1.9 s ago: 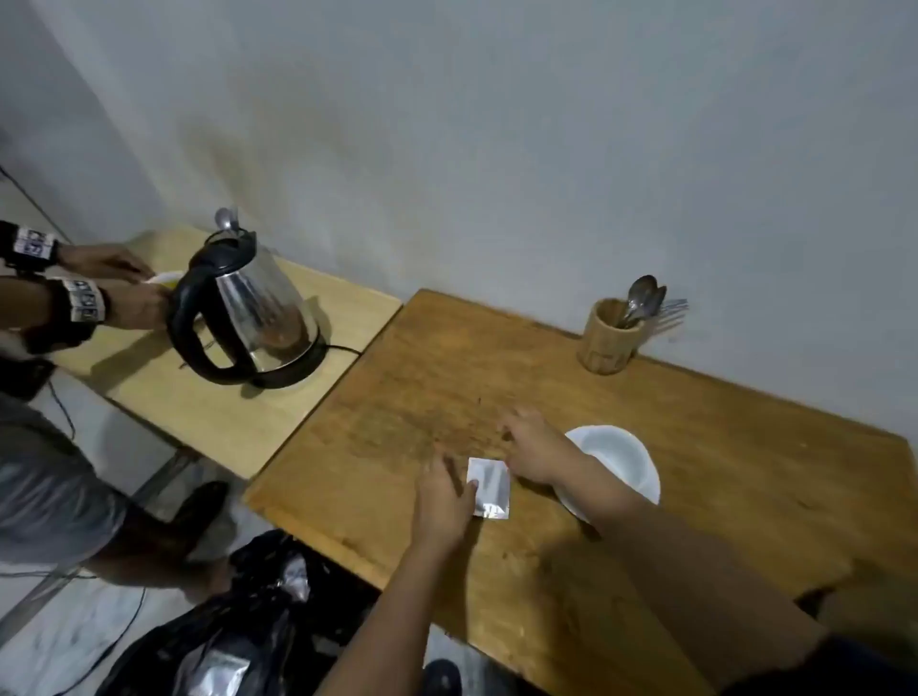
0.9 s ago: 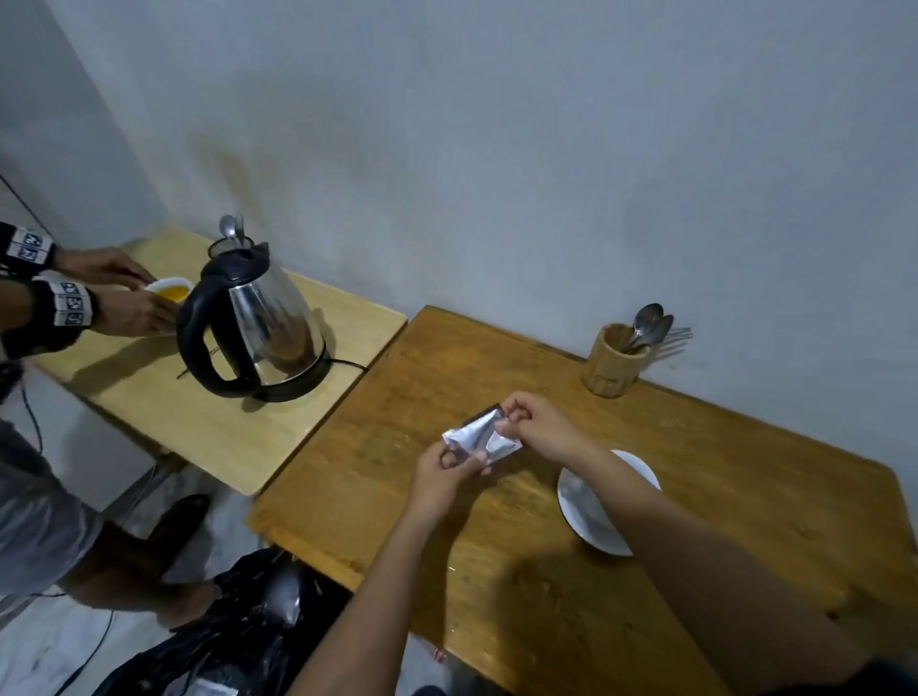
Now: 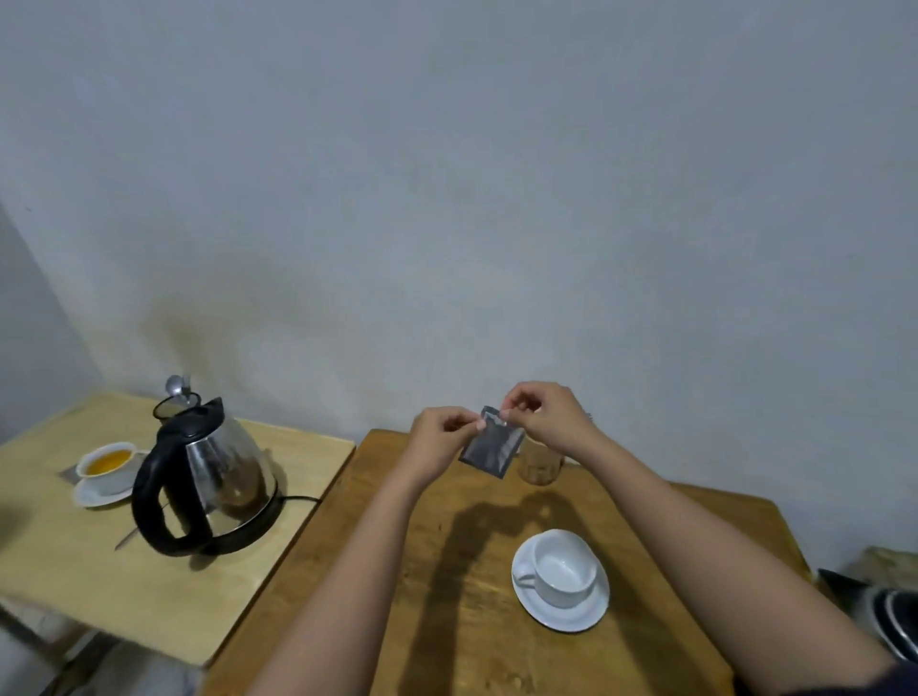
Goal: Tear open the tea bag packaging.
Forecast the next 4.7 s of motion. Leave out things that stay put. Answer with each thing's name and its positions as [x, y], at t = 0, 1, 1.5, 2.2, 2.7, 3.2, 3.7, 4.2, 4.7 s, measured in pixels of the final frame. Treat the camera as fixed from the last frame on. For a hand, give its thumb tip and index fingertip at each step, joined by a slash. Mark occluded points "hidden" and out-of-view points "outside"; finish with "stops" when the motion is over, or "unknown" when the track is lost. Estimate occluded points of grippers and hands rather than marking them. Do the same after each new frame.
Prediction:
silver foil sachet: [492, 442] [476, 437] [471, 446] [458, 441] [466, 441] [459, 442] [438, 441] [447, 443] [460, 461]
left hand: [484, 421]/[489, 426] [468, 407]/[478, 413] [463, 414]/[471, 423] [456, 411]/[462, 420] [469, 415]/[470, 420] [464, 416]/[471, 423] [439, 412]/[448, 425] [444, 414]/[450, 421] [465, 434]/[469, 435]
right hand: [501, 411]/[499, 413] [479, 406]/[472, 402] [477, 410]/[471, 416] [465, 412]/[457, 413] [475, 418]/[471, 417] [473, 417]/[468, 426] [460, 436]/[447, 437] [471, 412]/[464, 420] [480, 406]/[471, 412]

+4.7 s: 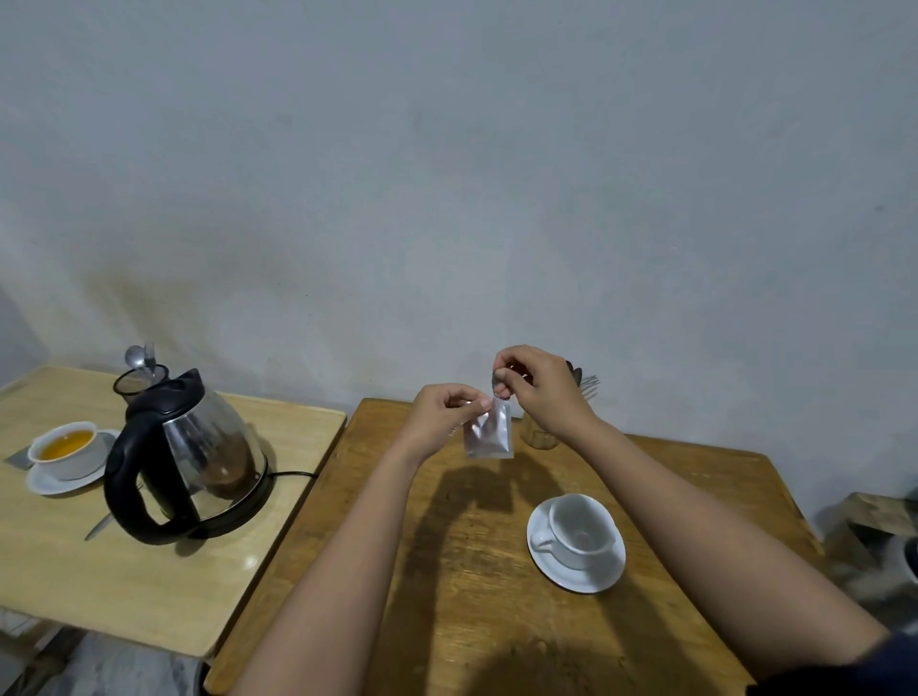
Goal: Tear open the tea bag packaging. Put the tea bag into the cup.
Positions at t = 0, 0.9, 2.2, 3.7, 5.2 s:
silver foil sachet: [488, 431] [400, 460] [593, 481] [581, 517] [580, 505]
small foil strip: [499, 387] [486, 541] hidden hidden hidden
left hand: [489, 401]/[494, 402] [395, 438]/[399, 439] [584, 478]/[578, 452] [577, 499]/[582, 503] [572, 490]/[575, 491]
right hand: [506, 371]/[498, 377] [487, 517]/[478, 525] [607, 488]/[608, 484] [601, 503]/[597, 508] [599, 493]/[592, 490]

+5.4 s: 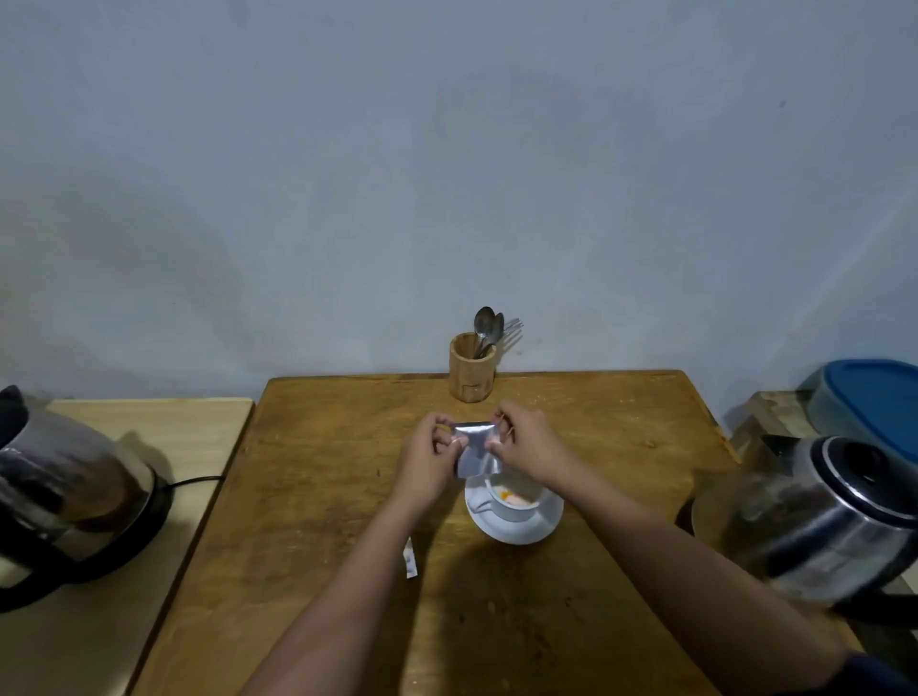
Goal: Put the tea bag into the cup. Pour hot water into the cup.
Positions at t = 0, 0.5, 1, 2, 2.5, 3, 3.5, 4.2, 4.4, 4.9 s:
silver foil sachet: [476, 449] [402, 560] [406, 568] [379, 555] stops
steel electric kettle with black handle: [818, 522] [818, 522] [818, 522] [818, 522] [795, 526] [792, 532] [762, 497] [635, 482] [629, 474] [629, 464]
left hand: [464, 437]/[461, 425] [381, 562]/[380, 543] [388, 565]/[383, 532] [449, 537]/[446, 534] [487, 492]/[489, 495] [486, 489]/[489, 493] [492, 503]/[489, 494] [483, 490]/[490, 485] stops
right hand: [489, 443]/[484, 421] [403, 562]/[403, 537] [408, 561]/[399, 526] [769, 504]/[748, 478] outside outside outside [676, 381]/[697, 421] [654, 373]/[678, 409] [633, 363]/[660, 395]

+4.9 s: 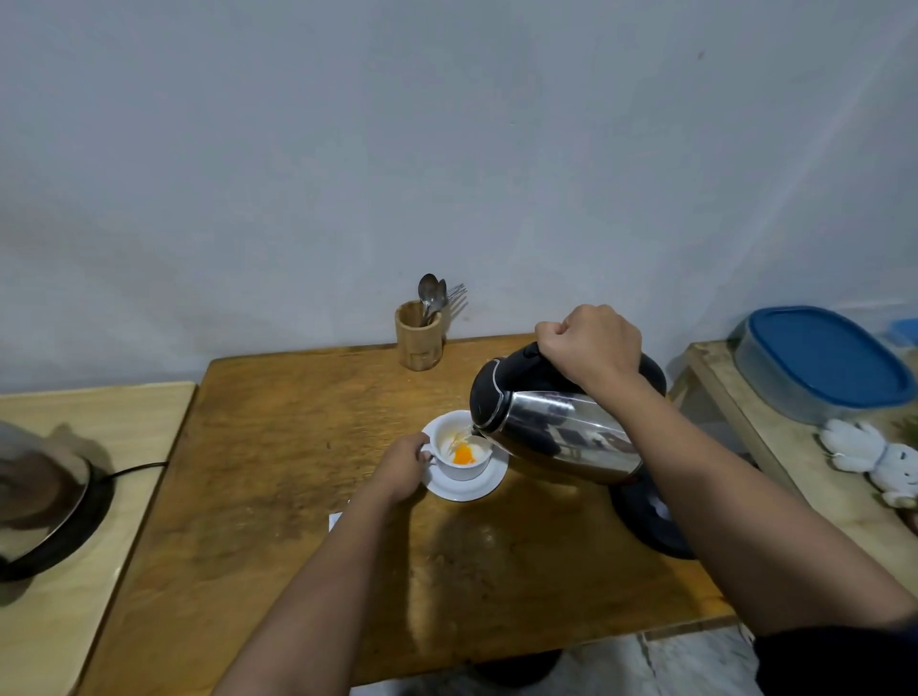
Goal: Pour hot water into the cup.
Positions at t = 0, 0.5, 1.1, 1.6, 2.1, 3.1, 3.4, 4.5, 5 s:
steel electric kettle with black handle: [559, 418] [565, 421] [570, 423] [570, 423] [568, 422] [563, 424] [565, 422] [567, 428] [612, 424]
right hand: [554, 322]/[576, 351] [564, 328]/[587, 356] [569, 330]/[589, 362] [574, 330]/[593, 364] [567, 329]/[588, 364] [563, 330]/[583, 365] [559, 328]/[579, 363] [588, 333]/[606, 367] [727, 352]/[711, 383]

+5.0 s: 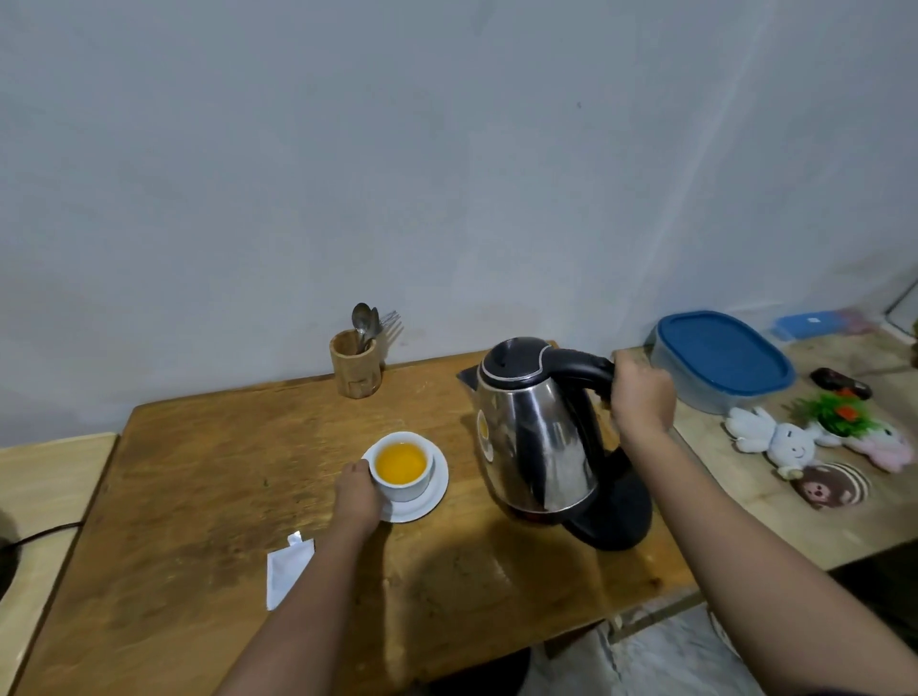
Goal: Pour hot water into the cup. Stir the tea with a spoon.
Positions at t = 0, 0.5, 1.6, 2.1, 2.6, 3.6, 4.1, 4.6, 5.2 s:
steel electric kettle with black handle: [535, 429] [621, 445] [639, 456] [627, 457] [627, 460] [644, 447] stops
metal spoon: [372, 326] [372, 326] [372, 326] [372, 326] [372, 326] [372, 326] [372, 320] [363, 312] [376, 373]
left hand: [376, 484]/[372, 467] [371, 480]/[370, 470] stops
right hand: [620, 353]/[610, 382] [743, 422]/[714, 446] [766, 460]/[748, 471] [759, 453]/[740, 466] [758, 464]/[735, 482] [398, 340]/[389, 344] [352, 344]/[365, 348] [352, 332]/[350, 338] [403, 375]/[408, 375]

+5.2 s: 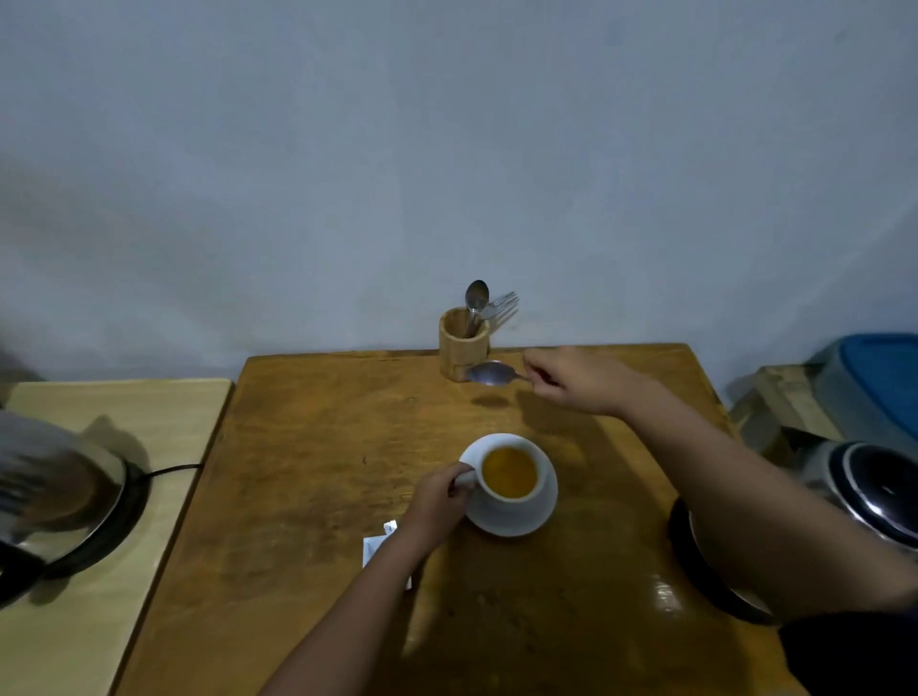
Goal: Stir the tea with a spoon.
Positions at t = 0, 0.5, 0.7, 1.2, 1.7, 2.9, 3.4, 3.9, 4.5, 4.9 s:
metal spoon: [502, 375] [518, 463] [507, 461] [524, 483] [515, 463] [519, 476] [512, 461] [505, 478] [518, 459] [509, 463]
right hand: [533, 381]/[540, 383] [544, 460]/[540, 463] [530, 459]/[534, 461] [533, 454]/[529, 442] [517, 454]/[520, 442] [509, 441]/[503, 447] [504, 444]/[494, 443] [500, 442]/[497, 443] [511, 437]/[506, 437] [499, 441]/[496, 448]

